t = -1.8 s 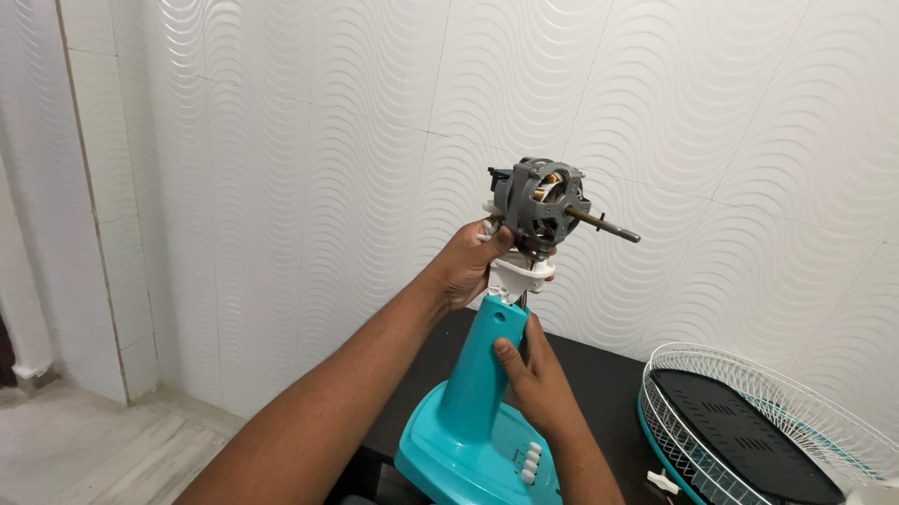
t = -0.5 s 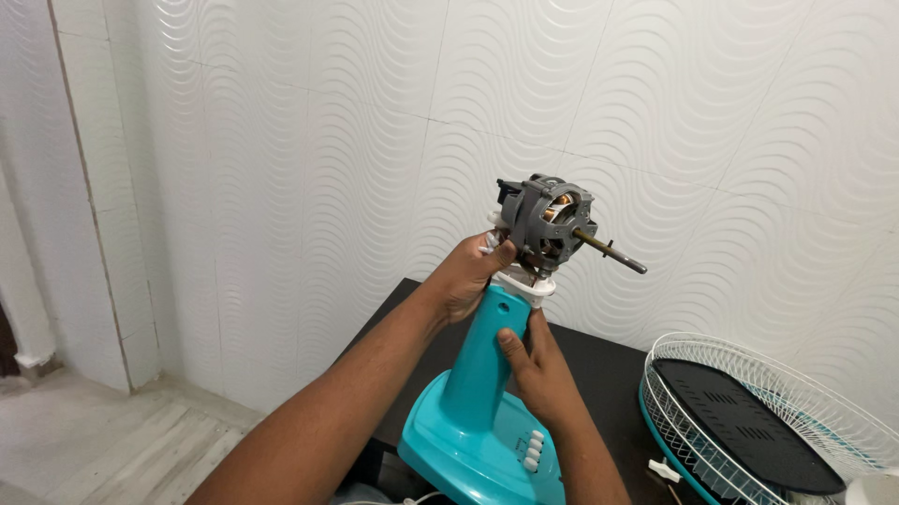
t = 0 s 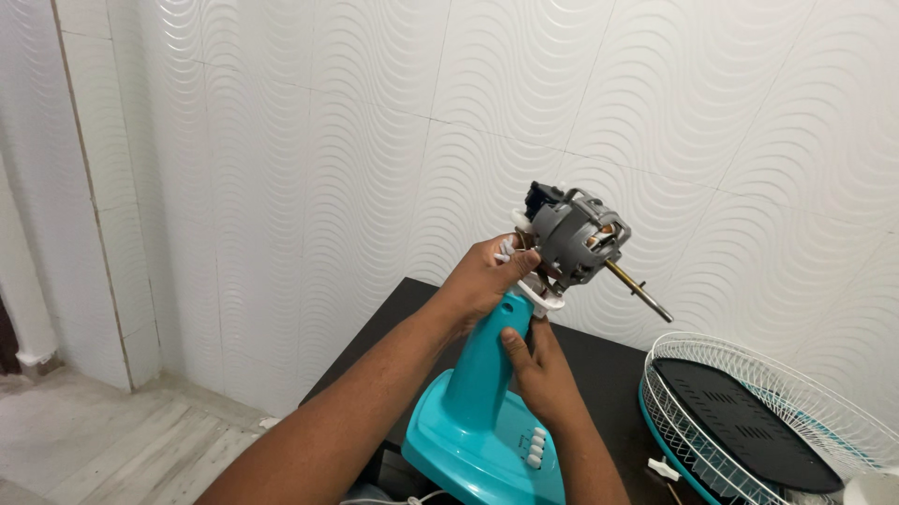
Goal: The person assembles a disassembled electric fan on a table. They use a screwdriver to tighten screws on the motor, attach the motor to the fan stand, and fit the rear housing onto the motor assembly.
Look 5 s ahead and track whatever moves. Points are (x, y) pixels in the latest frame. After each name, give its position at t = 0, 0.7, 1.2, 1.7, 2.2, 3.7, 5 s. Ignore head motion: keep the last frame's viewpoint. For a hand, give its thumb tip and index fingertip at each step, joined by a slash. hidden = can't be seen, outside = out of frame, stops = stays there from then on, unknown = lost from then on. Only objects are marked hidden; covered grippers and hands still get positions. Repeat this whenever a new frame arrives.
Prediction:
grey fan motor with shaft: (575, 238) (557, 229) (555, 227) (546, 227) (549, 233) (519, 206) (522, 206)
turquoise fan stand: (479, 398) (473, 399) (463, 400) (452, 433) (462, 424) (459, 382) (460, 383)
left hand: (538, 253)/(543, 260) (513, 237)/(533, 247) (512, 240)/(510, 244) (583, 294)/(498, 225) (585, 288)/(523, 264) (525, 256)/(528, 254) (520, 247)/(524, 250)
right hand: (505, 326)/(517, 303) (492, 314)/(594, 253) (481, 301)/(578, 267) (469, 299)/(493, 270) (462, 317)/(485, 290) (435, 348)/(500, 355) (439, 352)/(498, 356)

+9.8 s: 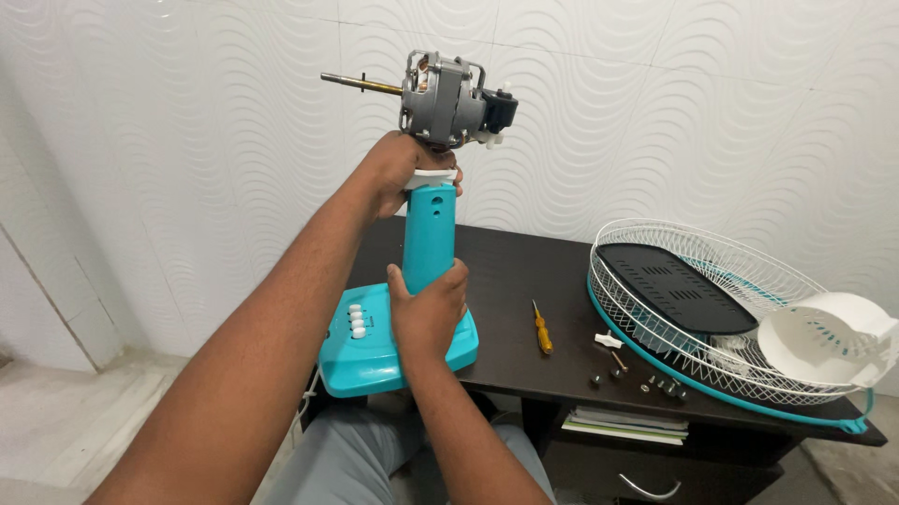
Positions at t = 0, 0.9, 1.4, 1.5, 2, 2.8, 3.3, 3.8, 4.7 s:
grey fan motor with shaft: (442, 101) (433, 98) (430, 94) (433, 96) (438, 96) (436, 109) (438, 107) (432, 105) (419, 101)
long metal bolt: (620, 362) (620, 362) hidden hidden hidden (458, 224) (434, 209) (429, 202) hidden
right hand: (389, 270)/(452, 261) (637, 363)/(641, 360) (629, 372)/(618, 360) (626, 372)/(613, 362) (633, 364)/(624, 359) (467, 237)/(463, 231) (440, 218)/(441, 213) (432, 203)/(454, 191) (433, 202)/(420, 214)

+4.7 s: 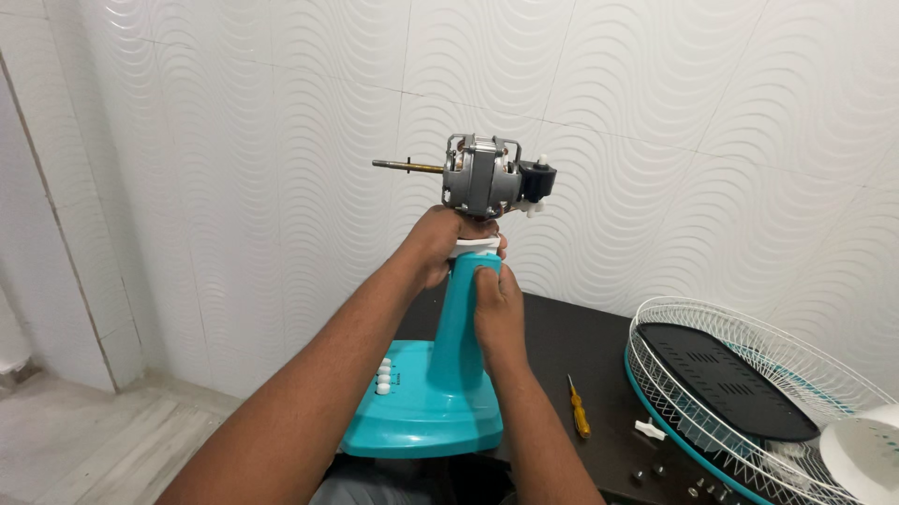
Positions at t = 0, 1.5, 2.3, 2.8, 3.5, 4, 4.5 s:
grey fan motor with shaft: (483, 177) (476, 175) (483, 176) (484, 173) (526, 188) (528, 196) (525, 196)
left hand: (492, 225)/(497, 227) (503, 225)/(494, 228) (531, 226)/(460, 220) (509, 244)/(466, 213) (504, 264)/(510, 237) (535, 249)/(503, 248) (534, 254)/(518, 244)
right hand: (485, 269)/(469, 279) (445, 325)/(480, 326) (447, 333)/(497, 324) (436, 336)/(486, 331) (417, 361)/(459, 335) (412, 362)/(472, 337) (410, 368)/(475, 349)

